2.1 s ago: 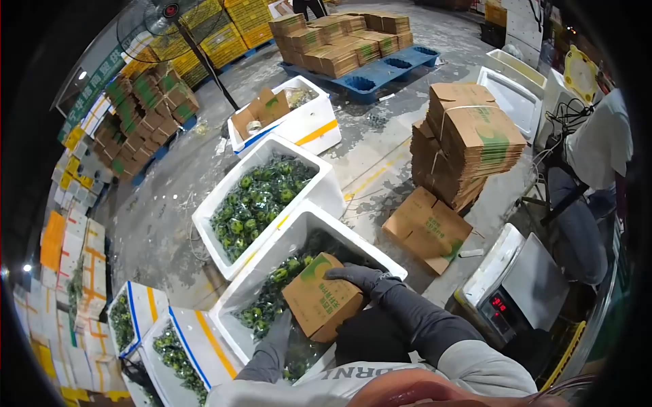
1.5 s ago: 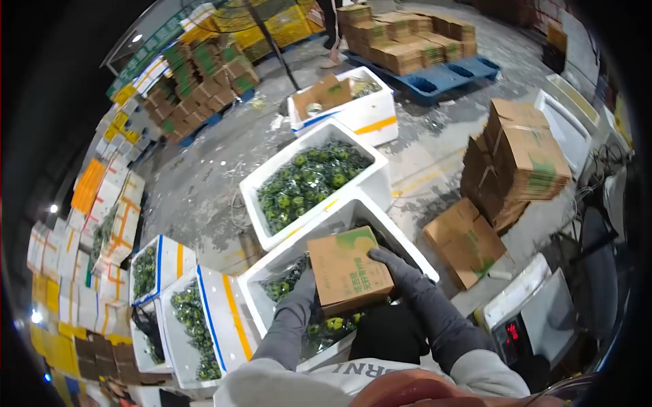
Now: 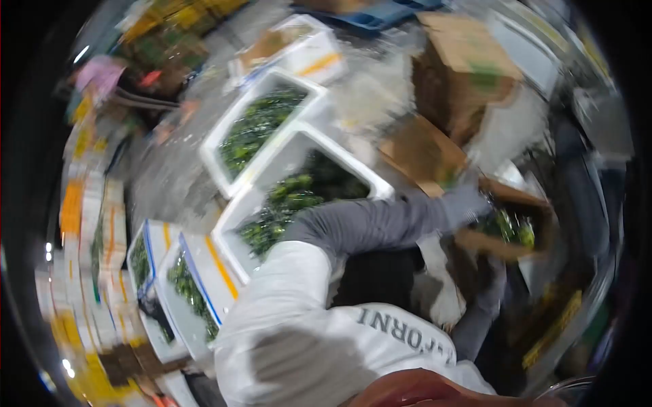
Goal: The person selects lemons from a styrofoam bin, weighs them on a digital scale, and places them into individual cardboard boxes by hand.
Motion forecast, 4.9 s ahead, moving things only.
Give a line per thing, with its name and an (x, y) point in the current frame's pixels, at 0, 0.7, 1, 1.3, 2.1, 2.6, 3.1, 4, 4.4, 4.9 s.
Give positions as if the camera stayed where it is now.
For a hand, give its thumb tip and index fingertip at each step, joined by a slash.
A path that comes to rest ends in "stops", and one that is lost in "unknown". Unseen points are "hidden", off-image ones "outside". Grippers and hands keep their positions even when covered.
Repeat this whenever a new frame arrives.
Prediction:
brown cardboard box with green print: (504, 221) (547, 233) (545, 235) (550, 239) (562, 253) (536, 229) (537, 243) (586, 301) hidden hidden
plastic-wrapped green lemon: hidden (539, 217) (539, 217) (539, 217) (496, 159) hidden hidden hidden hidden hidden
left hand: (486, 206)/(479, 166) (544, 211)/(550, 181) (547, 207)/(549, 182) (546, 213)/(552, 180) (502, 192)/(508, 189) (388, 177)/(370, 155) (528, 216)/(531, 194) (585, 275)/(582, 279) unknown
right hand: (499, 256)/(492, 240) (531, 278)/(525, 265) (557, 261)/(562, 249) (568, 253)/(569, 249) (583, 222)/(582, 208) (530, 242)/(534, 235) (555, 274)/(551, 273) (561, 316)/(563, 298) (550, 321)/(552, 306) (495, 247)/(481, 239)

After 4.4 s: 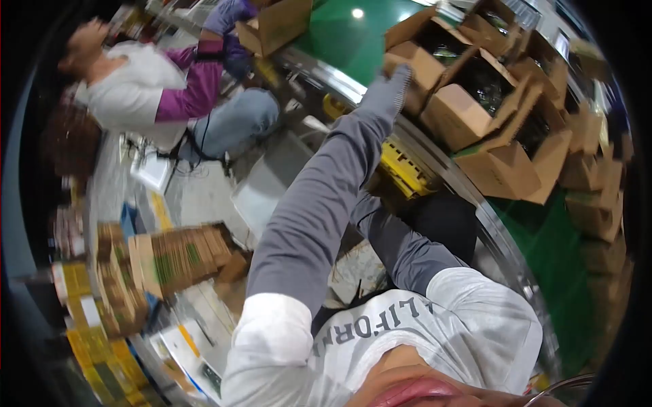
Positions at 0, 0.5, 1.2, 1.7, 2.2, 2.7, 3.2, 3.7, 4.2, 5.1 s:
brown cardboard box with green print: (426, 56) hidden hidden hidden hidden (402, 62) hidden hidden hidden hidden
brown cardboard box with green print: (234, 267) (234, 267) (238, 289) (203, 273) (288, 212) (254, 201) (256, 203) (271, 199) (267, 205) (250, 372)
left hand: (403, 62)/(399, 68) (240, 279)/(233, 271) (230, 309)/(230, 316) (185, 299)/(187, 288) (245, 212)/(241, 207) (219, 217)/(208, 203) (236, 208)/(229, 202) (235, 181)/(226, 175) (204, 319)/(194, 307) (287, 377)/(284, 375)
right hand: (343, 160)/(326, 165) (273, 266)/(275, 272) (250, 297)/(253, 289) (231, 290)/(210, 284) (254, 204)/(248, 200) (239, 187)/(237, 180) (221, 236)/(208, 216) (231, 207)/(219, 180) (245, 220)/(234, 177) (224, 385)/(221, 372)

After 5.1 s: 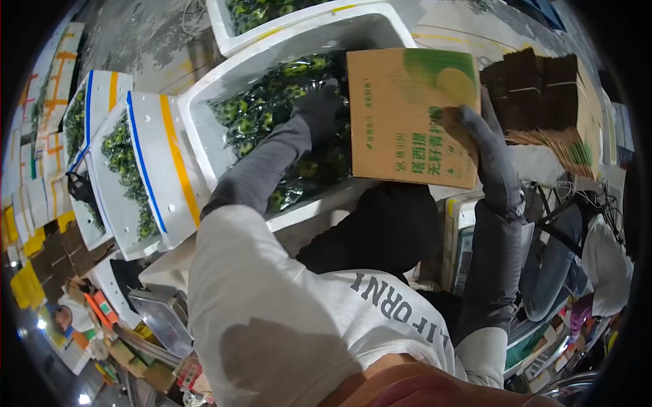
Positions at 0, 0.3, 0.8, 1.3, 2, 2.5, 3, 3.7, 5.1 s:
brown cardboard box with green print: (413, 117) (337, 95) (330, 113) (355, 116) (328, 131) (351, 97) (388, 84) (453, 125) (519, 252)
bunch of plastic-wrapped green lemons: hidden hidden hidden hidden hidden hidden (289, 102) (457, 151) (559, 307)
left hand: (331, 118)/(332, 106) (280, 146)/(270, 121) (261, 108)/(261, 106) (325, 139)/(322, 127) (271, 147)/(264, 141) (289, 83)/(292, 64) (251, 101)/(270, 81) (413, 94)/(449, 88) (540, 318)/(562, 311)
right hand: (468, 107)/(463, 85) (355, 74)/(365, 61) (349, 86)/(351, 76) (388, 91)/(375, 92) (353, 103)/(346, 95) (389, 83)/(374, 83) (443, 96)/(421, 87) (492, 156)/(475, 136) (510, 279)/(514, 259)

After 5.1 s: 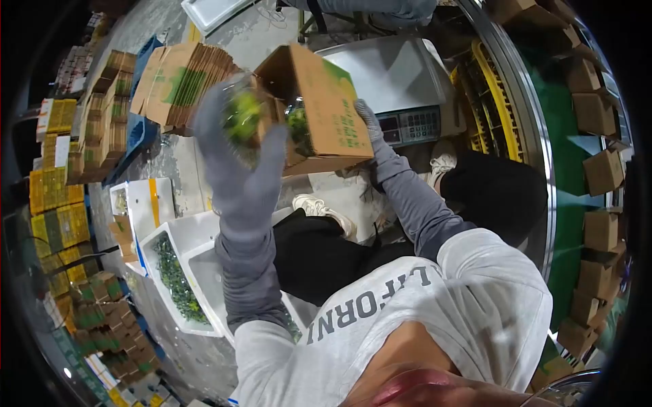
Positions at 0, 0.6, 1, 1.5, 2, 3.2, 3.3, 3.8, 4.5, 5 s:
brown cardboard box with green print: (314, 110) (366, 56) (374, 68) (371, 69) (376, 70) (372, 66) (375, 61) (579, 87) (582, 129) (582, 129)
bunch of plastic-wrapped green lemons: (248, 117) (373, 38) (378, 69) (378, 69) hidden (374, 67) (375, 63) hidden hidden hidden
left hand: (290, 134)/(252, 96) (334, 57)/(315, 32) (333, 60)/(312, 37) (346, 66)/(333, 40) (366, 71)/(365, 64) (335, 68)/(346, 77) (336, 64)/(349, 72) (568, 70)/(564, 75) (284, 132)/(281, 123) (244, 180)/(238, 186)
right hand: (357, 101)/(331, 104) (390, 93)/(378, 93) (417, 79)/(405, 79) (383, 66)/(393, 55) (388, 60)/(389, 60) (405, 66)/(405, 68) (423, 61)/(413, 67) (466, 84)/(445, 83) (374, 113)/(356, 126) (275, 158)/(280, 154)

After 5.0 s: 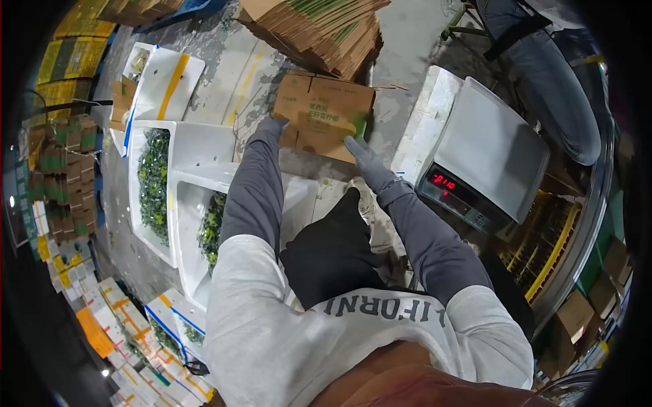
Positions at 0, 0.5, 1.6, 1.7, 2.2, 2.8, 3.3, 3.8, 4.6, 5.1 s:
brown cardboard box with green print: (322, 116) (392, 165) (564, 262) (569, 267) (572, 259) (558, 240) (525, 258) (178, 266) (188, 282) (184, 284)
left hand: (288, 122)/(276, 122) (289, 110)/(299, 94) (521, 129)/(526, 90) (517, 149)/(522, 120) (517, 142)/(521, 127) (539, 108)/(515, 75) (227, 193)/(214, 176) (268, 220)/(256, 212) (243, 264)/(234, 260) (238, 250)/(237, 242)
right hand: (350, 142)/(352, 135) (368, 182)/(371, 147) (545, 187)/(543, 172) (551, 176)/(547, 163) (545, 164)/(545, 137) (513, 165)/(541, 162) (496, 171)/(546, 137) (208, 216)/(216, 163) (212, 230)/(219, 212) (217, 223)/(228, 224)

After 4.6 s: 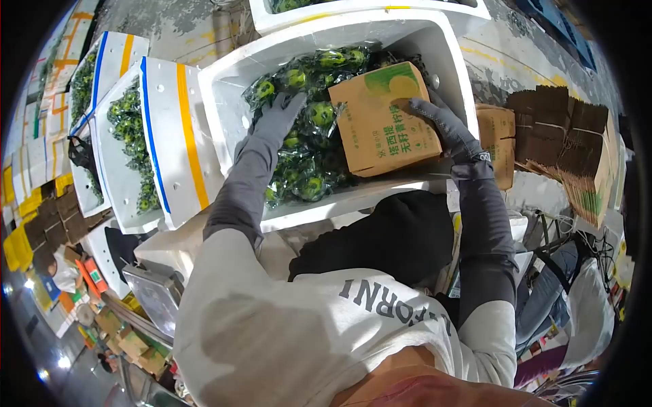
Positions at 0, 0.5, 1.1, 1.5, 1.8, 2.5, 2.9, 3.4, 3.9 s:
brown cardboard box with green print: (385, 119) (393, 127) hidden hidden hidden (496, 282) (491, 328) (502, 320) (502, 337)
bunch of plastic-wrapped green lemons: (318, 117) (317, 109) hidden hidden hidden (485, 260) hidden hidden hidden
bunch of plastic-wrapped green lemons: hidden hidden hidden hidden hidden (522, 342) (508, 323) (501, 314) (494, 336)
left hand: (300, 119)/(287, 100) (330, 110)/(333, 100) (319, 66)/(320, 50) (360, 155)/(354, 117) (360, 174)/(364, 144) (528, 346)/(557, 309) (488, 344)/(508, 331) (520, 284)/(536, 280) (514, 302)/(531, 306)
right hand: (413, 101)/(411, 89) (428, 109)/(411, 111) unknown

